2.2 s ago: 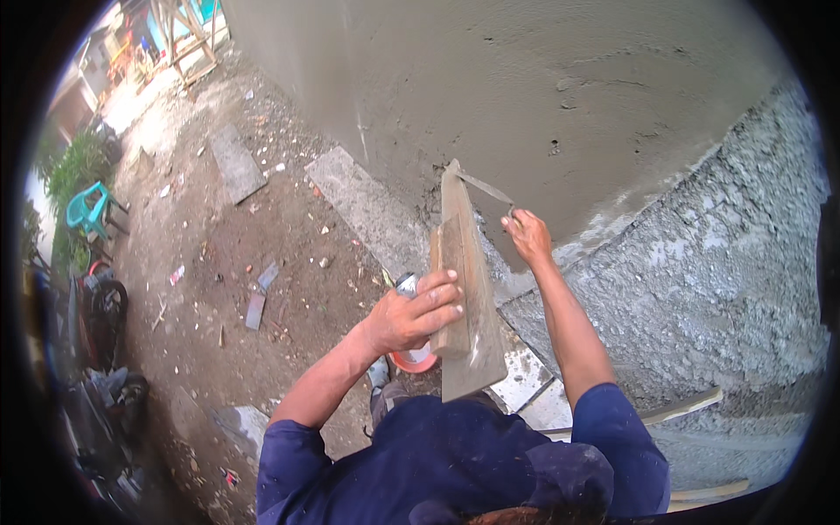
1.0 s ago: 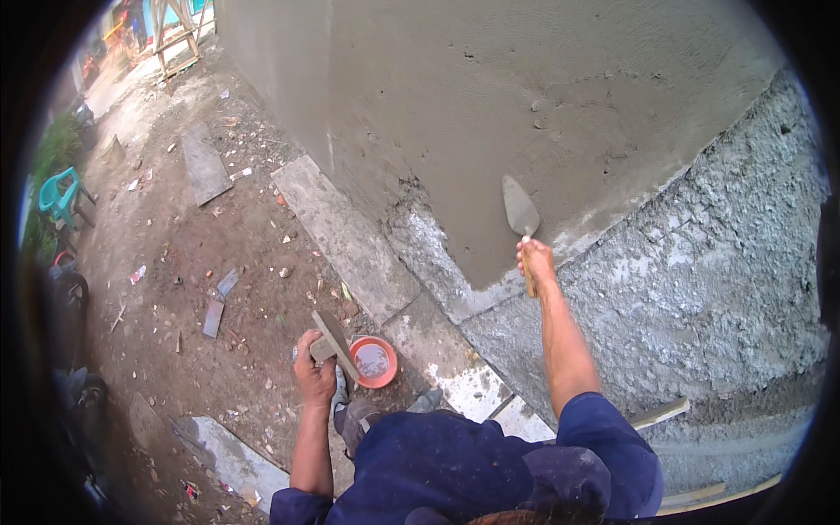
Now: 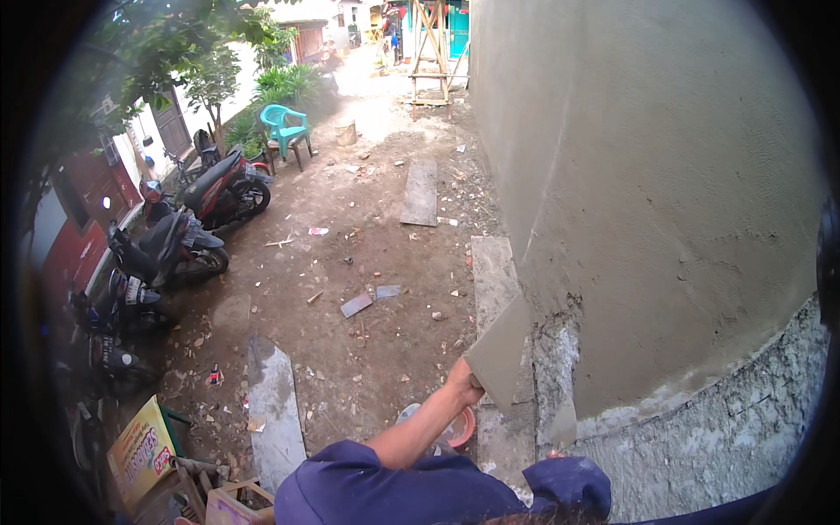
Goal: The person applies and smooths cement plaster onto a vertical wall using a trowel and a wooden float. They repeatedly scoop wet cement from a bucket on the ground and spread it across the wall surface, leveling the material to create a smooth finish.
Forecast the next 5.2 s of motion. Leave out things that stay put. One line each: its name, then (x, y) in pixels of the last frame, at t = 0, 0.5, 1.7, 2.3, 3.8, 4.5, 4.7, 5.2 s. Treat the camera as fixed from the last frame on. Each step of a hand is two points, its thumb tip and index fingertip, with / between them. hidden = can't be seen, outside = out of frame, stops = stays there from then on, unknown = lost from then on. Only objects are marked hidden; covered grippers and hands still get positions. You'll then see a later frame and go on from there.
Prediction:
wooden float: (500, 352) (500, 354) (483, 312) (436, 298) (530, 346) (630, 335) (647, 305) (708, 189)
pointed metal trowel with yellow handle: (562, 430) (539, 445) (610, 374) (681, 286) (528, 468) (514, 402) stops
left hand: (487, 350)/(498, 344) (496, 362)/(504, 359) (450, 314)/(472, 330) (421, 307)/(439, 316) (526, 371)/(524, 358) (634, 365)/(624, 352) (652, 322)/(642, 307) (691, 141)/(681, 129)
right hand: (554, 450)/(550, 458) (544, 456)/(553, 451) (585, 354)/(595, 356) (648, 261)/(645, 268) (559, 441)/(569, 436) unknown

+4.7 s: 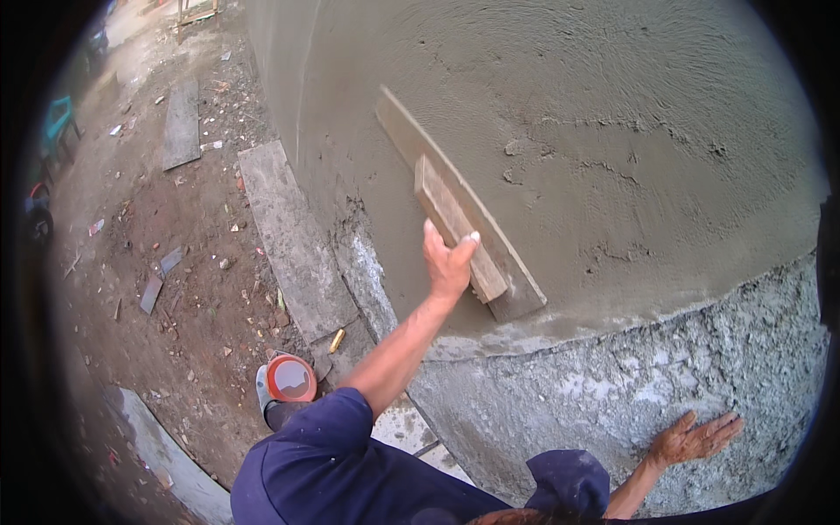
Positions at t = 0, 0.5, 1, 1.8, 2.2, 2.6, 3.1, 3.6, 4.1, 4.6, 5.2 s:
wooden float: (459, 214) (564, 48) (411, 176) outside (394, 133) (424, 15) (372, 7) (444, 198) (620, 52) (468, 217) (694, 105)
left hand: (472, 239)/(451, 216) outside (426, 211)/(407, 182) outside (399, 172)/(384, 148) (430, 16)/(416, 1) outside (451, 252)/(434, 222) outside (483, 288)/(460, 248) (725, 69)/(701, 8)
right hand: (696, 410)/(733, 410) (696, 412)/(730, 413) (697, 412)/(731, 413) (692, 413)/(727, 415) (693, 420)/(731, 420) (691, 426)/(728, 429) (691, 425)/(726, 426) (694, 415)/(731, 415) (692, 410)/(728, 409) stops

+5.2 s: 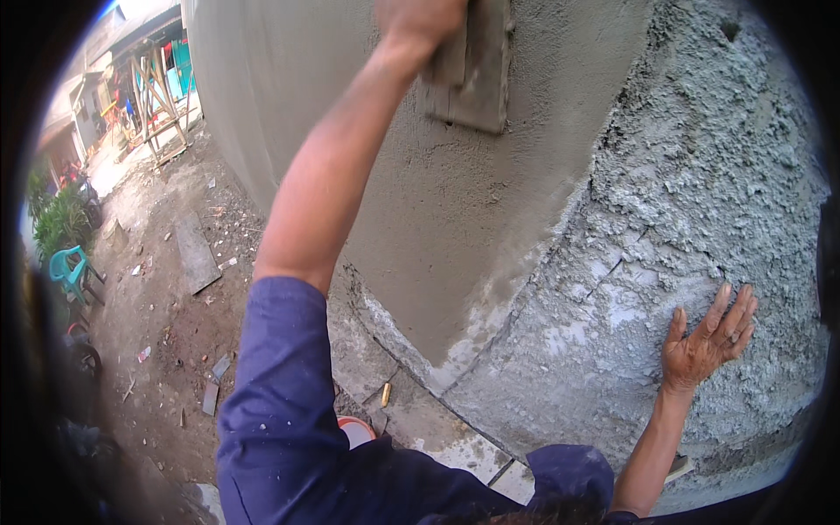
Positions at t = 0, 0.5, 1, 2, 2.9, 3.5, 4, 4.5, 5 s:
wooden float: (470, 46) (510, 161) (484, 107) (421, 131) (447, 197) (478, 23) (391, 149) (424, 258) (383, 47)
left hand: outside (493, 237)/(467, 192) (477, 142)/(439, 99) (429, 169)/(397, 144) (454, 261)/(425, 237) outside (398, 170)/(371, 153) (439, 279)/(414, 272) outside/(328, 0)

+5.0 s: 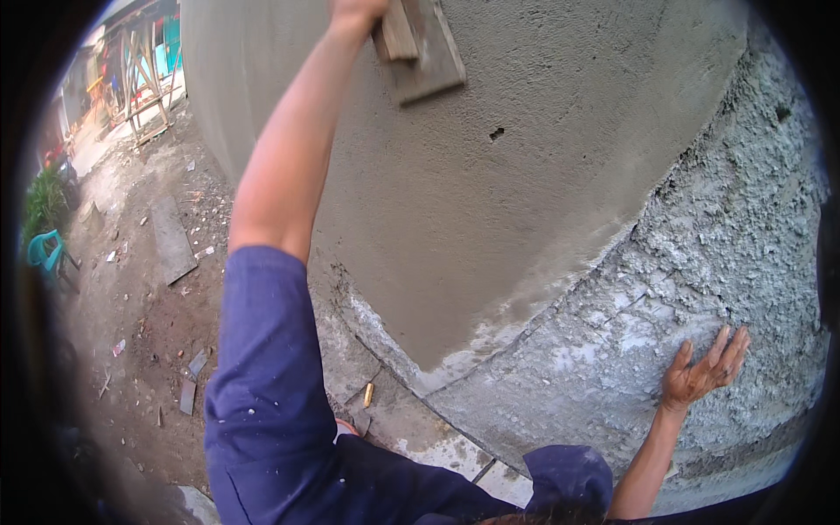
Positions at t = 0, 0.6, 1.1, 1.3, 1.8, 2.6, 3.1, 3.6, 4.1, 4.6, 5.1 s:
wooden float: (415, 37) (410, 243) (489, 69) (495, 41) (523, 264) (376, 72) (438, 299) (605, 229) (392, 281) (488, 360) (468, 366)
left hand: outside (426, 273)/(397, 257) (498, 29)/(454, 2) outside (489, 328)/(475, 301) (375, 66)/(355, 55) (454, 312)/(428, 306) (594, 272)/(574, 232) (398, 283)/(384, 279) (500, 366)/(481, 364) (469, 360)/(460, 361)

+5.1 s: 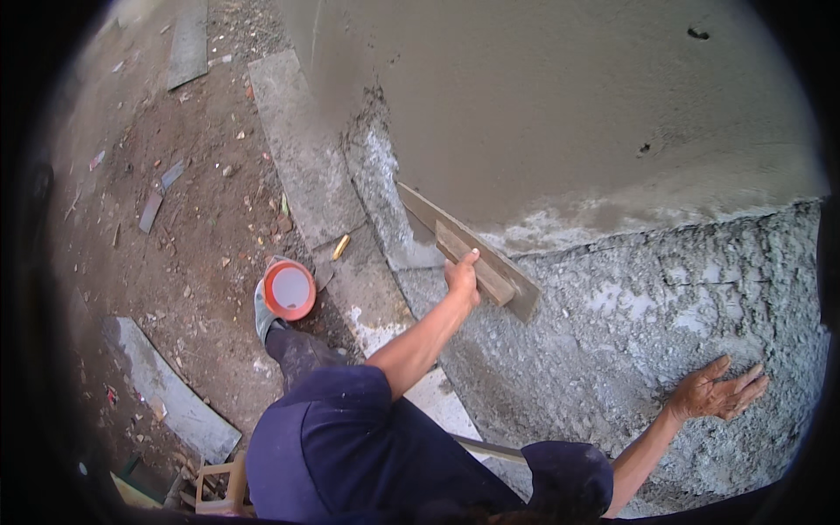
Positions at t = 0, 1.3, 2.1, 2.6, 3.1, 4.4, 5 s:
wooden float: (470, 255) outside (396, 303) (244, 287) (225, 305) (200, 313) (152, 321)
pointed metal trowel with yellow handle: (348, 236) (348, 236) (348, 236) (348, 236) (348, 236) (332, 314) (739, 262)
left hand: (476, 248)/(462, 246) outside (393, 288)/(392, 288) (229, 280)/(237, 284) (212, 297)/(220, 299) (191, 306)/(202, 306) (139, 305)/(146, 303)
right hand: (730, 354)/(761, 360) (729, 355)/(759, 361) (684, 355)/(711, 354) (334, 345)/(339, 343) (322, 274)/(324, 268) (333, 333)/(348, 336) (735, 253)/(702, 277)

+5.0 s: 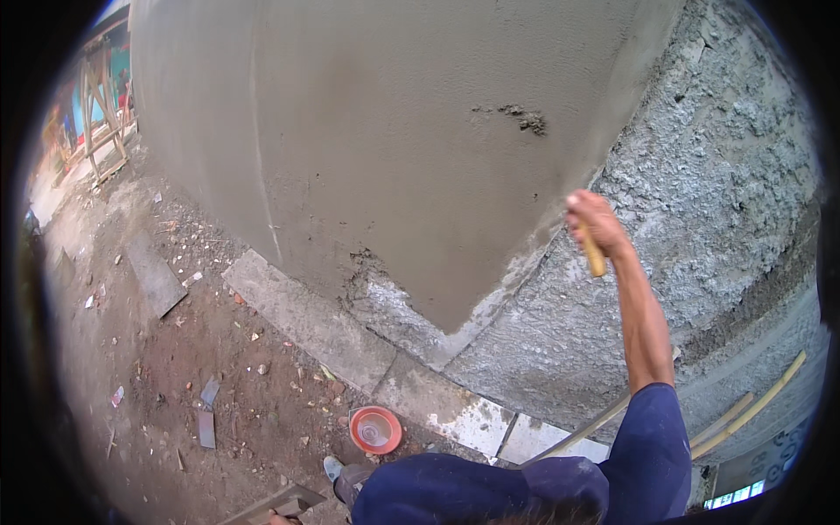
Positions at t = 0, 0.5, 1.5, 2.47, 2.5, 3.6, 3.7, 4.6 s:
wooden float: (276, 505) (290, 518) (354, 341) (393, 316) (389, 319) (530, 221) (560, 217) (470, 181)
pointed metal trowel with yellow handle: (580, 210) (566, 209) (576, 251) (472, 273) (480, 269) (715, 193) stops
left hand: (256, 498)/(260, 494) (263, 510)/(266, 506) (375, 367)/(360, 361) (398, 350)/(388, 333) (395, 352)/(385, 335) (518, 287)/(502, 270) (536, 272)/(524, 254) (491, 200)/(470, 187)
right hand: (569, 214)/(567, 229) (577, 231)/(573, 234) (575, 288)/(582, 284) (496, 293)/(503, 282) (501, 292)/(509, 280) (694, 221)/(695, 214) (697, 218)/(698, 213) (703, 222)/(699, 214)

